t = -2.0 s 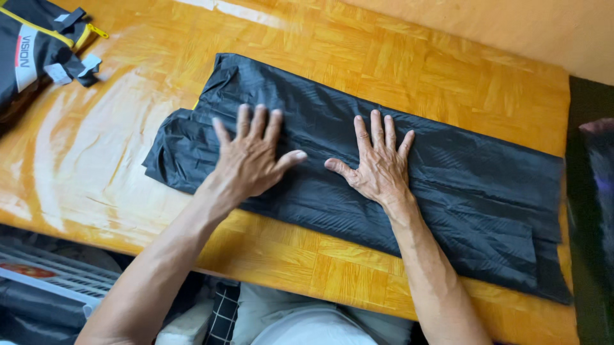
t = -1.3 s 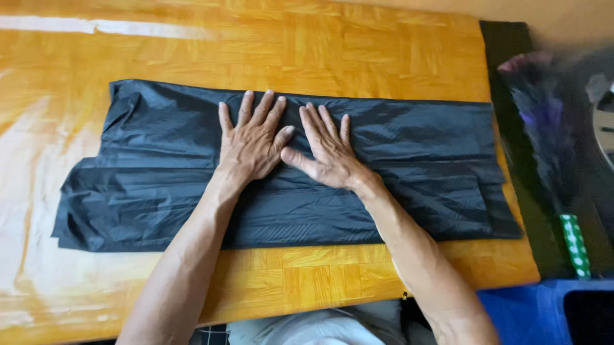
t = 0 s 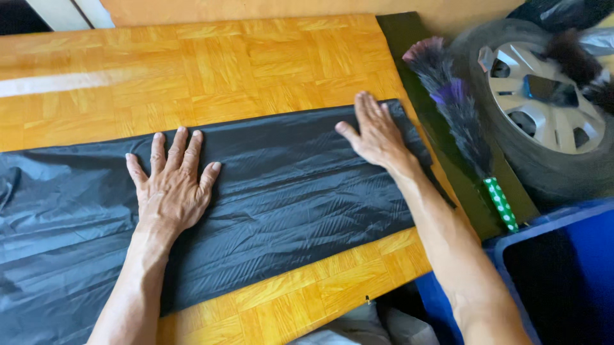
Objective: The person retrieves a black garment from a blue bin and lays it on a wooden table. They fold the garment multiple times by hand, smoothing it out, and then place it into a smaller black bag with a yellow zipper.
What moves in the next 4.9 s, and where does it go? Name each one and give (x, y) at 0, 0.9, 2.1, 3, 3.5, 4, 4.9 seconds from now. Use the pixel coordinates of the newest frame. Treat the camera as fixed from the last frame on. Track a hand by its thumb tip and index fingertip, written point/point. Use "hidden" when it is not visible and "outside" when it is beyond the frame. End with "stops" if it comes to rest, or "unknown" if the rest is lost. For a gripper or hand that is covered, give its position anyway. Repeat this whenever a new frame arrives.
left hand: (217, 164)/(198, 135) (213, 167)/(194, 136) (86, 155)/(41, 150) (163, 181)/(124, 147) (219, 221)/(202, 182) (219, 218)/(196, 177) (215, 214)/(188, 177)
right hand: (336, 122)/(356, 96) (262, 144)/(286, 106) (174, 178)/(189, 137) (184, 177)/(188, 138) (172, 207)/(181, 156) (315, 232)/(327, 179) (236, 243)/(220, 198)

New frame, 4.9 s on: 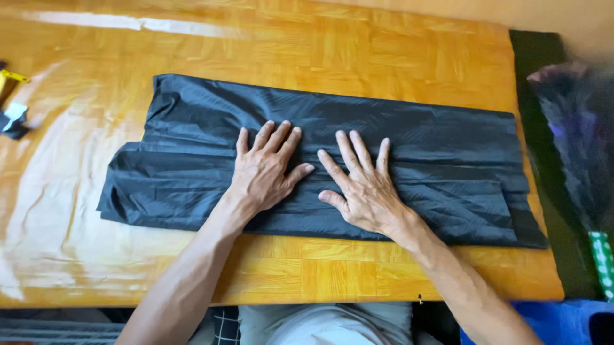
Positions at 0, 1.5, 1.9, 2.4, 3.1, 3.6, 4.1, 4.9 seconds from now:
black garment: (324, 166) (325, 166) (320, 174) (321, 191) (315, 195) (319, 185) stops
left hand: (311, 166)/(298, 129) (328, 249)/(318, 182) (329, 245)/(320, 180) (326, 239)/(313, 194) (299, 239)/(283, 218) (309, 224)/(292, 211) (258, 222)/(237, 225) (277, 193)/(256, 150)
right hand: (319, 197)/(319, 154) (322, 116)/(326, 87) (336, 140)/(330, 127) (332, 212)/(327, 201) (299, 200)/(316, 181) (286, 179)/(287, 145) (277, 204)/(280, 153) (278, 206)/(279, 157)

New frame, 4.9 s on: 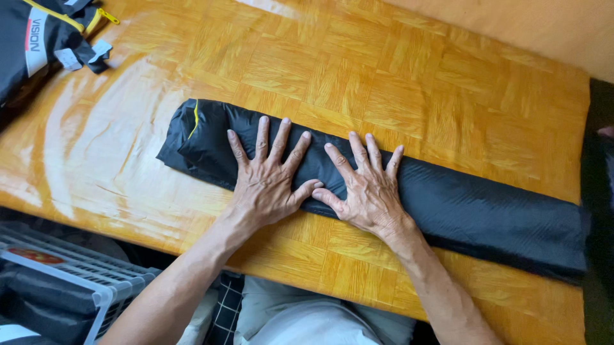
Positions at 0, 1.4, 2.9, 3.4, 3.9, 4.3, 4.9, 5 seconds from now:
left hand: (319, 182)/(308, 136) (266, 155)/(244, 112) (210, 96)/(188, 84) (211, 92)/(192, 68) (249, 132)/(225, 101) (253, 145)/(218, 96) (180, 137)/(173, 137) (186, 144)/(181, 144)
right hand: (316, 194)/(329, 148) (264, 190)/(264, 138) (245, 195)/(244, 133) (245, 194)/(239, 140) (243, 196)/(243, 142) (244, 198)/(240, 137) stops

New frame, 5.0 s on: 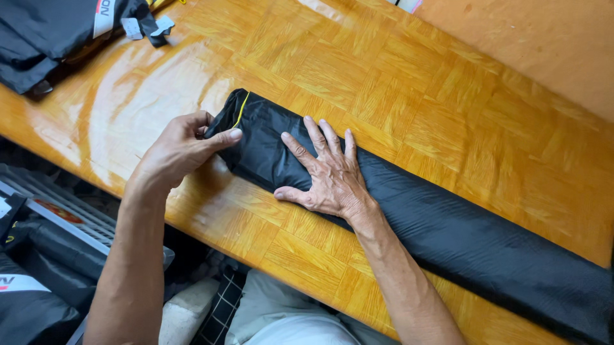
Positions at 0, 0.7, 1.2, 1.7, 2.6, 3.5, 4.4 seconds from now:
left hand: (230, 133)/(222, 132) (213, 144)/(198, 124) (209, 143)/(212, 132) (225, 146)/(216, 128) (319, 186)/(305, 110) (311, 206)/(319, 132) (307, 205)/(318, 133)

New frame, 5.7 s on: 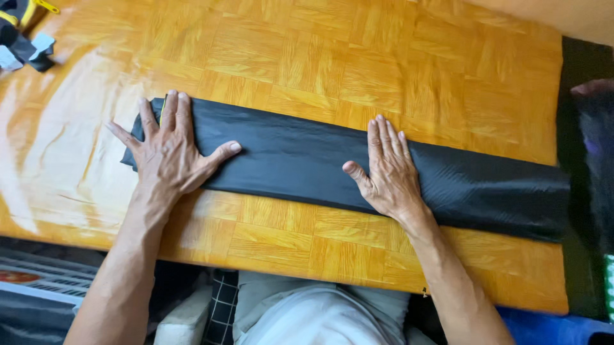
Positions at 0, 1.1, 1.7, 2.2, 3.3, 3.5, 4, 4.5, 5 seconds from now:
left hand: (243, 145)/(187, 92) (378, 198)/(369, 142) (419, 205)/(428, 159) (474, 215)/(485, 177) (500, 225)/(513, 181) (502, 226)/(515, 180) (500, 212)/(510, 176) (507, 156)/(507, 139) (480, 167)/(480, 148)
right hand: (346, 167)/(372, 122) (413, 164)/(434, 132) (469, 176)/(494, 151) (482, 176)/(497, 154) (549, 258)/(535, 239) (524, 226)/(524, 219) (504, 199)/(534, 192) (501, 216)/(504, 193) (557, 181)/(537, 157)

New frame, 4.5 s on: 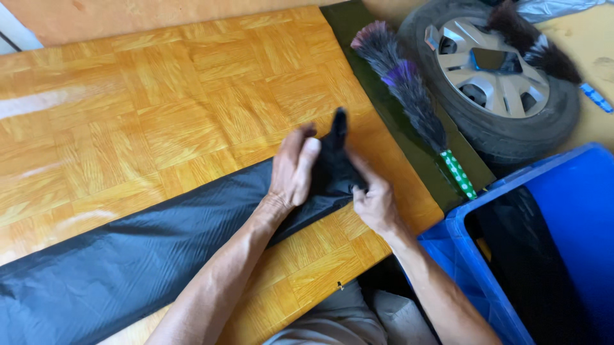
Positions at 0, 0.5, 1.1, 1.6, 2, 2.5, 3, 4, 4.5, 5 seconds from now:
black garment: (182, 241) (182, 243) (175, 249) (144, 267) (144, 267) (144, 267) (144, 267) (155, 260) (162, 256) (169, 253)
left hand: (318, 144)/(318, 125) (319, 154)/(312, 138) (294, 136)/(298, 127) (308, 212)/(288, 174) (306, 215)/(290, 173) (315, 211)/(299, 163) (318, 218)/(314, 185) (313, 214)/(307, 186) stops
right hand: (358, 182)/(348, 164) (360, 145)/(344, 128) (301, 168)/(308, 138) (296, 175)/(295, 146) (295, 176)/(296, 146) (303, 167)/(307, 138) (353, 124)/(339, 118) (347, 165)/(341, 171) (347, 178)/(348, 166) (347, 198)/(356, 169)

